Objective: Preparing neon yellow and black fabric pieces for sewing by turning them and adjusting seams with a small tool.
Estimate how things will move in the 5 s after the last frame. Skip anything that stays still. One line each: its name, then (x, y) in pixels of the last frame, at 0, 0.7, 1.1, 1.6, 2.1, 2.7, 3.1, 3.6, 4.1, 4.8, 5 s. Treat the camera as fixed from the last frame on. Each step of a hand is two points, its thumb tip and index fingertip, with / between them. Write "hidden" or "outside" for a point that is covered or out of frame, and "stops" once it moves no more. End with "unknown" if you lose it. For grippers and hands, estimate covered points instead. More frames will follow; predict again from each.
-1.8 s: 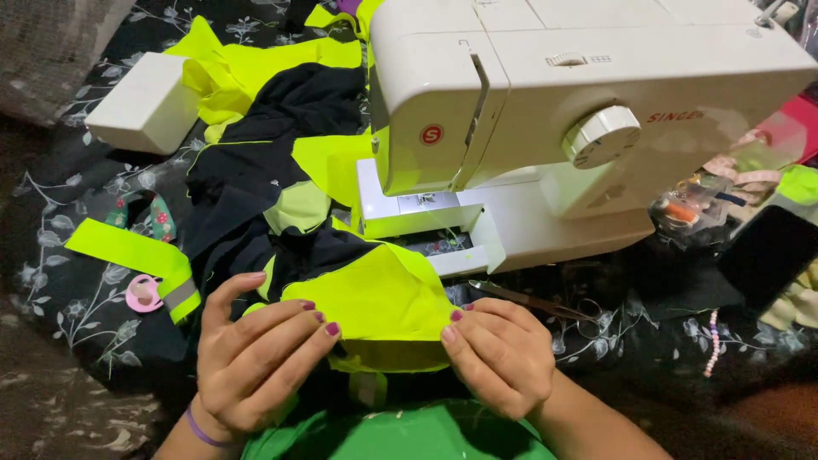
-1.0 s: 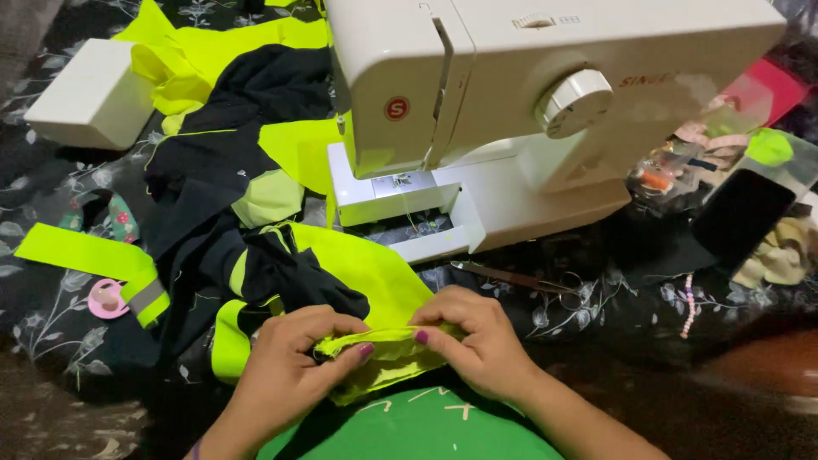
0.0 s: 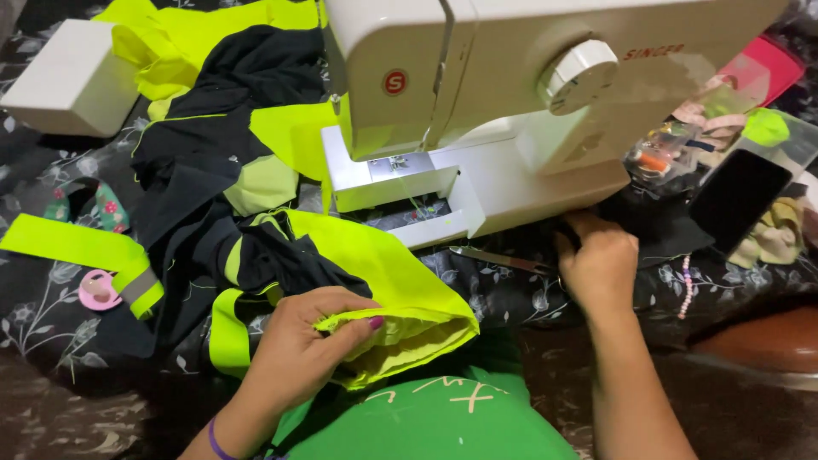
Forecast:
blue-handled seam ripper: hidden (459, 346) (426, 362) (425, 360) (426, 360) (424, 358) (421, 355) (419, 349) stops
left hand: (378, 317)/(383, 314) (383, 336)/(385, 327) (373, 341)/(378, 327) (378, 343)/(383, 330) (381, 338)/(393, 318) (382, 339)/(392, 321) (383, 338)/(398, 317) (385, 337)/(398, 319) (372, 326)/(386, 318) stops
right hand: (558, 236)/(563, 220) (463, 360)/(447, 346) (430, 383)/(427, 382) (433, 377)/(426, 379) (433, 374)/(420, 376) (429, 370)/(420, 374) (427, 368)/(416, 370) (427, 361)/(409, 357) (432, 361)/(418, 365) (426, 361)/(413, 367) (428, 356)/(411, 361)

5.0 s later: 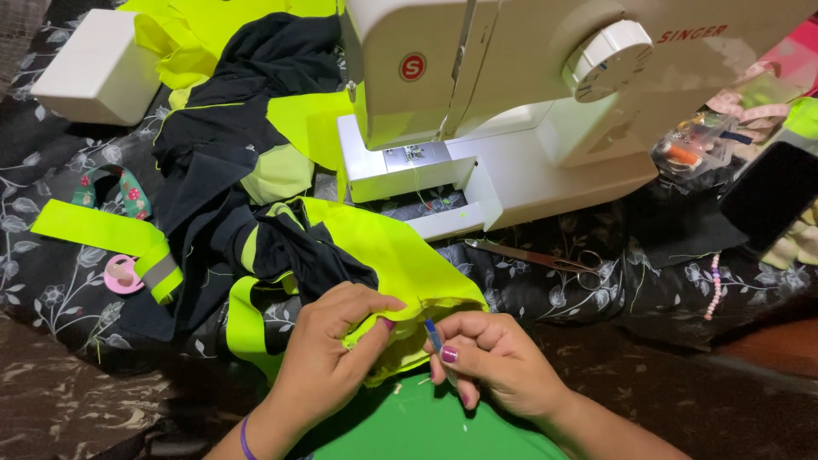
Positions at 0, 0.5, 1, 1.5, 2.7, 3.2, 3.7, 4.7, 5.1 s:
blue-handled seam ripper: (435, 339) (472, 316) (434, 350) (466, 312) (463, 298) (447, 332) (445, 305) stops
left hand: (390, 318)/(404, 310) (382, 318)/(398, 314) (385, 318)/(401, 311) (386, 318)/(402, 314) (406, 319)/(379, 342) (391, 312)/(398, 310) (386, 305)/(397, 331) (388, 310)/(364, 349) (388, 311)/(371, 352)
right hand: (443, 347)/(425, 351) (473, 327)/(455, 327) (439, 360)/(425, 368) (470, 323)/(450, 324) (420, 294)/(414, 306) (447, 340)/(441, 325) (450, 317)/(449, 297) (454, 319)/(444, 304) (453, 320)/(442, 306)

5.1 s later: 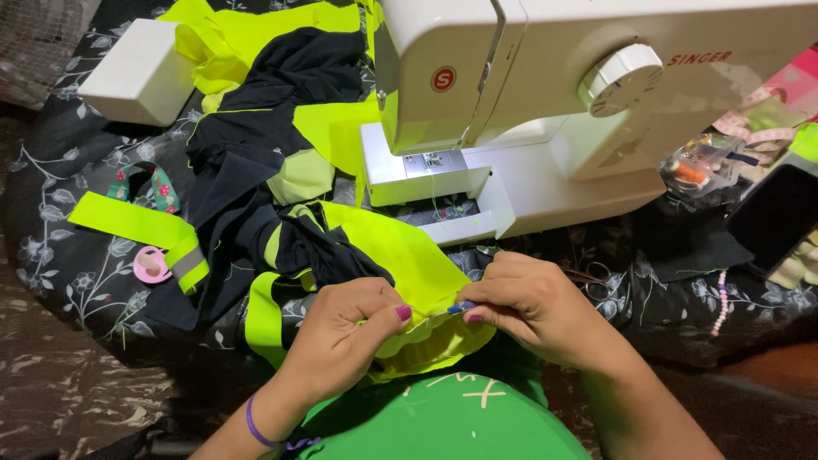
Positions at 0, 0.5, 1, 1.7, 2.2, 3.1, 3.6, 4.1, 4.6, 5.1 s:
left hand: (408, 306)/(389, 344) (408, 306)/(395, 342) (409, 307)/(393, 345) (413, 309)/(395, 344) (419, 307)/(400, 344) (418, 311)/(422, 318) (395, 314)/(426, 318) (418, 321)/(424, 306) (421, 327)/(424, 306) (424, 330)/(427, 309)
right hand: (469, 318)/(457, 305) (470, 316)/(461, 303) (469, 318)/(459, 307) (469, 319)/(458, 308) (459, 329)/(446, 317) (458, 304)/(445, 302) (468, 325)/(453, 312) (469, 323)/(456, 312) (466, 324)/(453, 315) (467, 325)/(452, 321)

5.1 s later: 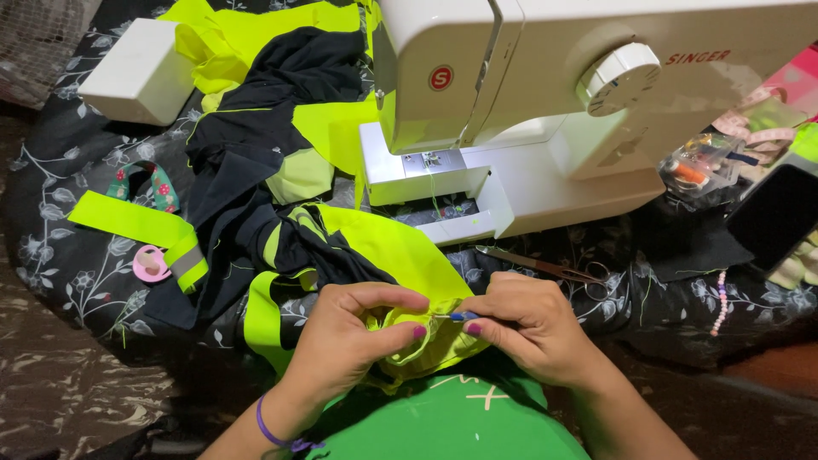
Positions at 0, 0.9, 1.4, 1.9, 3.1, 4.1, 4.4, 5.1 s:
blue-handled seam ripper: (461, 316) (467, 317) (463, 318) (460, 318) (446, 311) (461, 302) (445, 331) (451, 292)
left hand: (424, 328)/(427, 307) (428, 331)/(430, 310) (431, 332)/(433, 311) (430, 330)/(432, 309) (440, 323)/(436, 305) (412, 320)/(411, 301) (407, 322)/(407, 293) (388, 326)/(392, 296)
right hand: (467, 322)/(452, 319) (474, 323)/(462, 320) (468, 323)/(456, 322) (466, 324)/(447, 319) (448, 320)/(428, 317) (428, 330)/(433, 300) (422, 314)/(418, 300) (438, 305)/(433, 310)

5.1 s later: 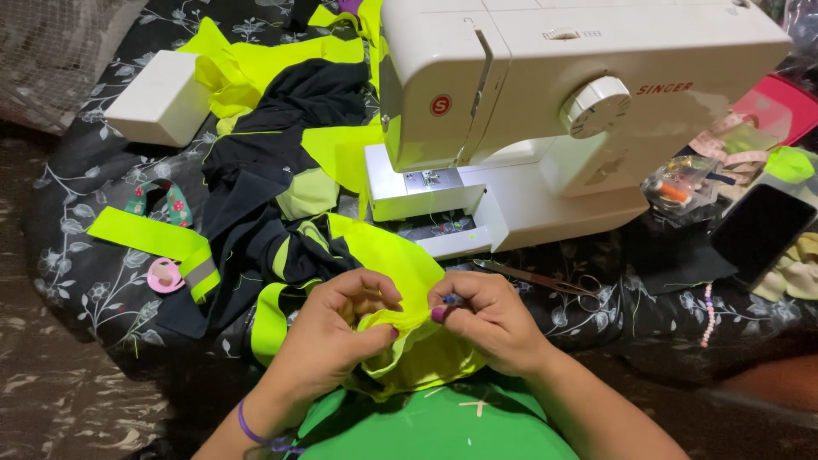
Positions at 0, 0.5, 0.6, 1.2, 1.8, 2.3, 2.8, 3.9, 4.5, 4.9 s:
blue-handled seam ripper: (451, 299) (434, 300) (430, 303) (423, 302) (434, 324) (438, 325) (438, 322) (431, 329) (429, 325) (453, 298)
left hand: (393, 332)/(396, 304) (404, 327)/(394, 294) (409, 329)/(391, 297) (413, 342)/(390, 314) (410, 337)/(382, 308) (413, 336)/(385, 310) (413, 337)/(383, 310) (407, 327)/(404, 314) stops
right hand: (440, 311)/(435, 316) (420, 313)/(407, 307) (410, 307)/(407, 311) (419, 312)/(414, 308) (447, 325)/(448, 326) (451, 321)/(453, 328) (450, 317)/(453, 329) (441, 318)/(440, 334) (438, 317)/(431, 330) (460, 298)/(445, 311)

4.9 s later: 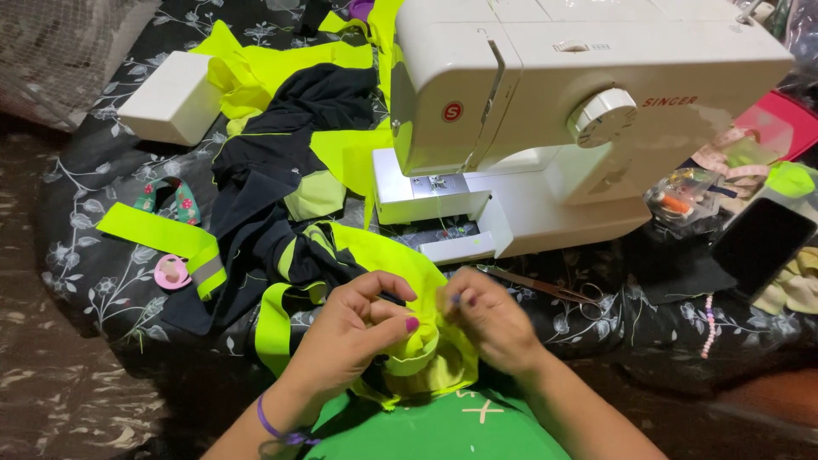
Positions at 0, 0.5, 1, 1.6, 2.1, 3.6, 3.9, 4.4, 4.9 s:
blue-handled seam ripper: (456, 299) (442, 308) (434, 312) (442, 303) (442, 317) (434, 326) (429, 327) (439, 303) (441, 300)
left hand: (415, 323)/(413, 305) (415, 346)/(398, 303) (413, 339)/(393, 300) (415, 344)/(399, 320) (394, 316)/(400, 337) (401, 319)/(411, 341) (411, 319)/(423, 333) (410, 310)/(426, 321) (416, 332)/(422, 330)
right hand: (464, 300)/(448, 312) (422, 324)/(416, 322) (416, 324)/(417, 326) (427, 313)/(424, 318) (457, 314)/(458, 320) (446, 320)/(446, 327) (442, 320)/(440, 328) (448, 307)/(439, 308) (423, 314)/(417, 317)

